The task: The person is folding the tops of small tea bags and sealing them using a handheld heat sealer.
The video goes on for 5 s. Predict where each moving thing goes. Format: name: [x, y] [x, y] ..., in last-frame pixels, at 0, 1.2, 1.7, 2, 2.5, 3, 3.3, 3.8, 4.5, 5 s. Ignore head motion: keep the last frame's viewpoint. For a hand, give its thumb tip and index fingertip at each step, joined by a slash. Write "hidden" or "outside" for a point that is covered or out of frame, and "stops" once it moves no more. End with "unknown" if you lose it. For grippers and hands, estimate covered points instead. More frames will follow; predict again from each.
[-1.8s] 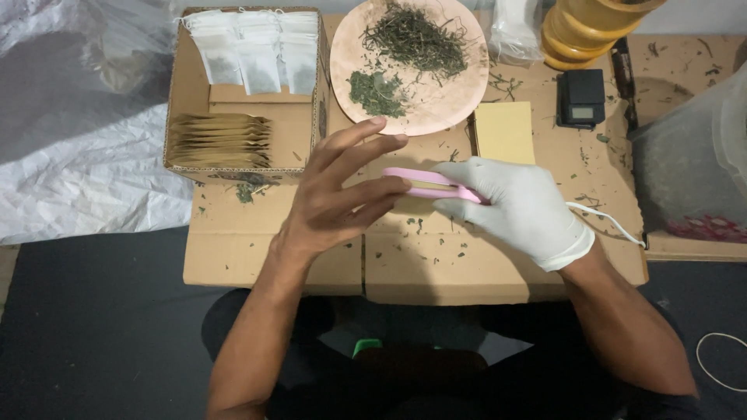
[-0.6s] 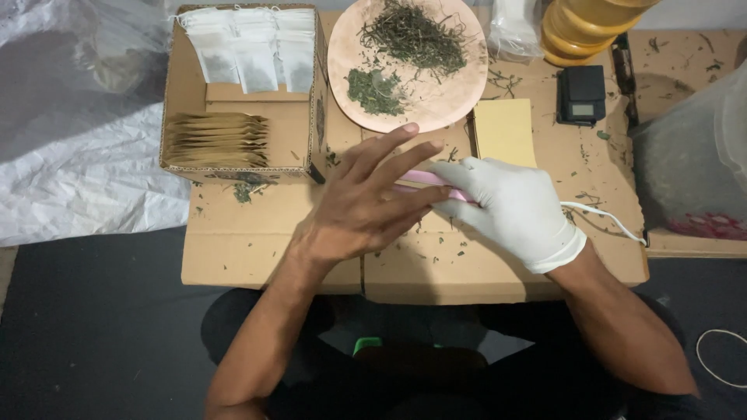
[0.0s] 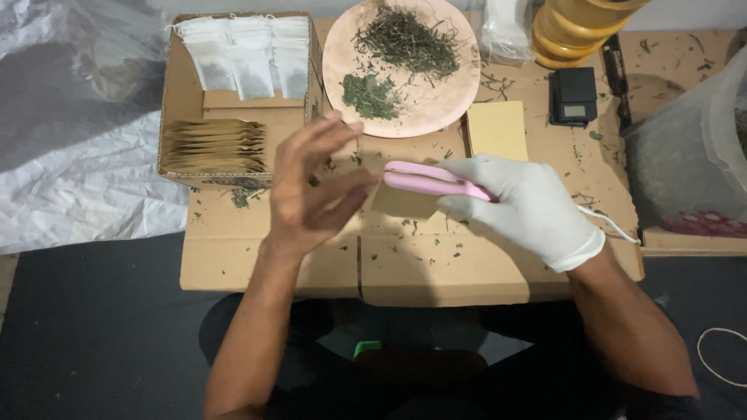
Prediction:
left hand: [378, 179]/[372, 179] [416, 207]/[418, 201] [413, 207]/[417, 203] [413, 202]/[416, 205] [408, 190]/[411, 205] [408, 190]/[408, 207] [422, 210]/[419, 212] [418, 211]/[419, 206] [415, 206]/[417, 209] [414, 201]/[414, 210]
right hand: [450, 208]/[444, 170] [439, 196]/[435, 168] stops

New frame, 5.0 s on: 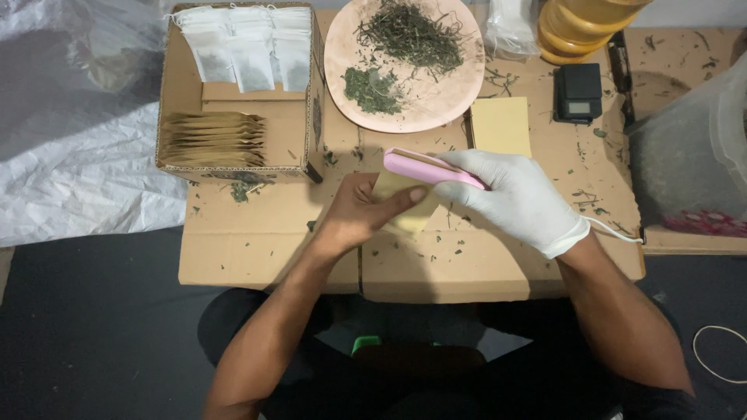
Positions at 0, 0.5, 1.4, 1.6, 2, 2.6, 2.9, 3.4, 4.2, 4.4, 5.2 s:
pink heat sealer: [452, 175] [450, 173] [450, 175] [452, 177] [463, 178] [608, 142] [588, 163] [575, 172] stops
brown paper sachet: [405, 194] [405, 195] [404, 196] [406, 197] [410, 194] [363, 166] [318, 145] [261, 130] [413, 126] [417, 132] [322, 105]
left hand: [413, 198]/[413, 207] [409, 190]/[411, 207] [406, 191]/[410, 208] [406, 192]/[412, 206] [408, 188]/[411, 203] [362, 166]/[368, 161] [312, 145]/[319, 144] [237, 127]/[260, 121] [373, 143]/[410, 149] [397, 134]/[401, 112] [293, 96]/[306, 91]
right hand: [441, 193]/[436, 162] [440, 191]/[433, 161] [440, 192]/[434, 161] [441, 195]/[434, 162] [447, 205]/[443, 161] [587, 161]/[613, 114] [571, 175]/[597, 166] [556, 184]/[587, 168] [453, 161]/[455, 148] [454, 159]/[455, 149] [463, 174]/[455, 138]

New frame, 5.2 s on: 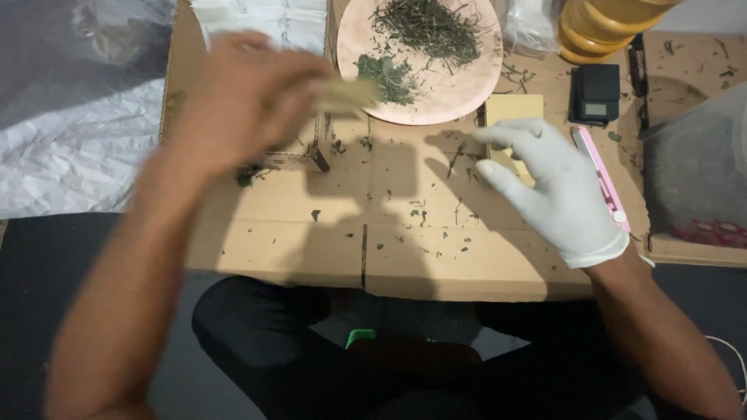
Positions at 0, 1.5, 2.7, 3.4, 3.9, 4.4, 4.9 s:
brown paper sachet: [338, 96] [232, 92] [237, 98] hidden hidden hidden hidden
white tea bag: [267, 50] [267, 50] [267, 50] [267, 50] [267, 50] [261, 50] [244, 34]
left hand: [309, 85]/[323, 80] [215, 82]/[213, 74] [253, 95]/[245, 88] [204, 34]/[203, 32] [220, 46]/[207, 36] [260, 67]/[239, 71] [238, 46]/[217, 50]
right hand: [481, 175]/[475, 138] [431, 205]/[424, 181] stops

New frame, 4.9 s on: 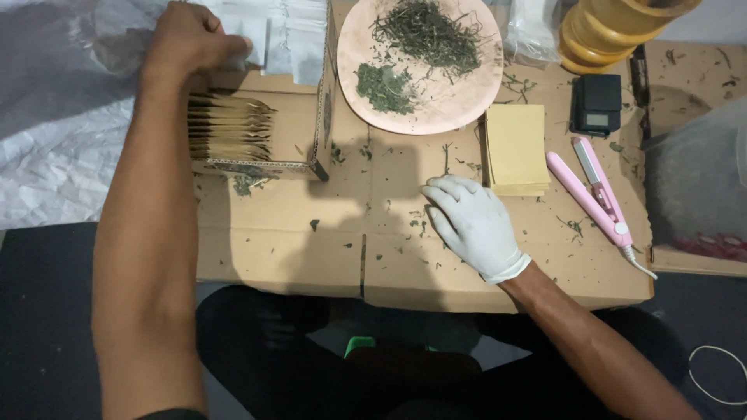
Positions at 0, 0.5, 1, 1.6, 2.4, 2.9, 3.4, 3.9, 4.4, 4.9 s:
pink heat sealer: [594, 196] [594, 196] [594, 196] [594, 196] [594, 196] [601, 196] [611, 201] [534, 236] [505, 232] [502, 231]
white tea bag: [244, 40] [270, 22] [430, 178] [450, 188] [436, 201] [438, 201] [435, 204] [459, 228] [463, 239] [466, 238]
left hand: [238, 47]/[218, 51] [270, 32]/[257, 19] [417, 188]/[404, 178] [439, 216]/[445, 183] [425, 210]/[422, 144] [422, 213]/[417, 142] [424, 216]/[419, 145] [445, 236]/[458, 183] [450, 244]/[466, 198] [451, 243]/[464, 194]
right hand: [430, 210]/[425, 186] [433, 210]/[426, 188] [456, 184]/[456, 143] [464, 168]/[458, 175] [564, 173]/[589, 145] [574, 208]/[612, 195] [600, 219]/[616, 186] [535, 260]/[522, 209] [499, 250]/[484, 212] [496, 248]/[483, 209]

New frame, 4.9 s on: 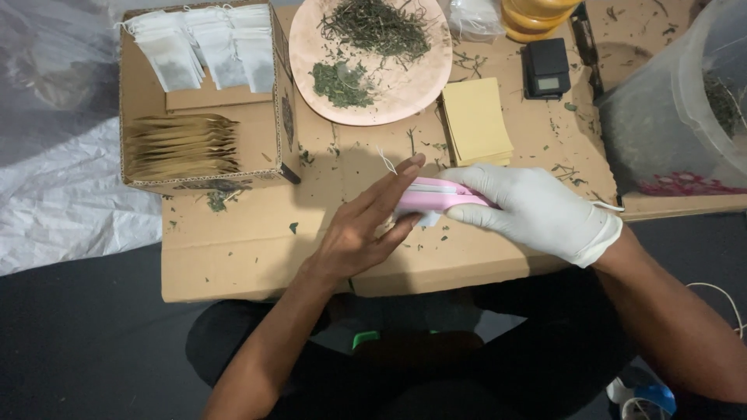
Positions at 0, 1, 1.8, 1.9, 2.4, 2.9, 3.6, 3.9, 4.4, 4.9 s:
pink heat sealer: [462, 199] [446, 186] [439, 179] [438, 179] [439, 179] [439, 177] [437, 184] stops
white tea bag: [421, 209] [408, 200] [401, 193] [400, 194] [400, 194] [401, 193] [402, 195] [402, 191] [404, 190] [403, 195]
left hand: [419, 220]/[417, 169] [412, 210]/[401, 147] [395, 190]/[375, 168] [398, 190]/[389, 173] [394, 191]/[397, 192] [394, 192]/[396, 192] [400, 199]/[394, 168] [394, 200]/[391, 170] [398, 198]/[397, 172] [398, 198]/[387, 167]
right hand: [459, 216]/[442, 181] [439, 200]/[428, 171] [431, 198]/[424, 166] [431, 197]/[425, 165] [431, 197]/[424, 166] [430, 196]/[423, 165] [430, 200]/[421, 173] stops

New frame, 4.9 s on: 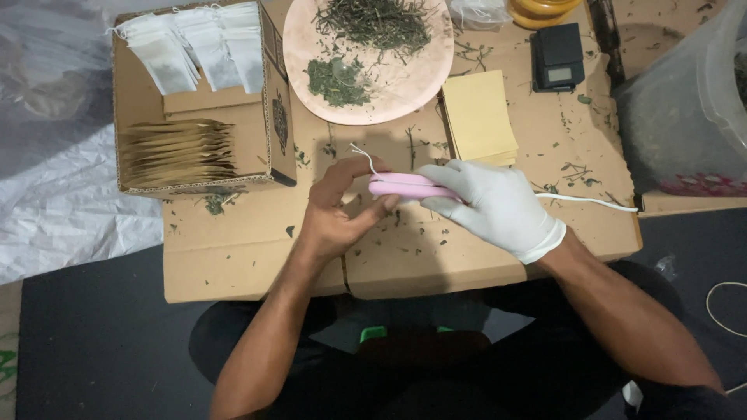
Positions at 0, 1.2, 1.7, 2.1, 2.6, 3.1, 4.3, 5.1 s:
pink heat sealer: [435, 188] [433, 196] [432, 198] [434, 186] [433, 181] [433, 182] [426, 206] [431, 195]
white tea bag: [400, 196] [402, 202] [401, 204] [399, 186] [396, 187] [396, 189] [387, 212] [392, 197]
left hand: [395, 200]/[382, 167] [409, 206]/[413, 192] [408, 208]/[412, 194] [386, 193]/[384, 186] [383, 205]/[378, 157] [371, 191]/[373, 165] [360, 181]/[359, 178] [369, 193]/[375, 187]
right hand: [428, 202]/[423, 175] [428, 210]/[422, 182] [425, 209]/[419, 181] [427, 198]/[424, 175] [428, 195]/[425, 170] [430, 192]/[423, 169] [422, 215]/[411, 193] [427, 214]/[417, 181]

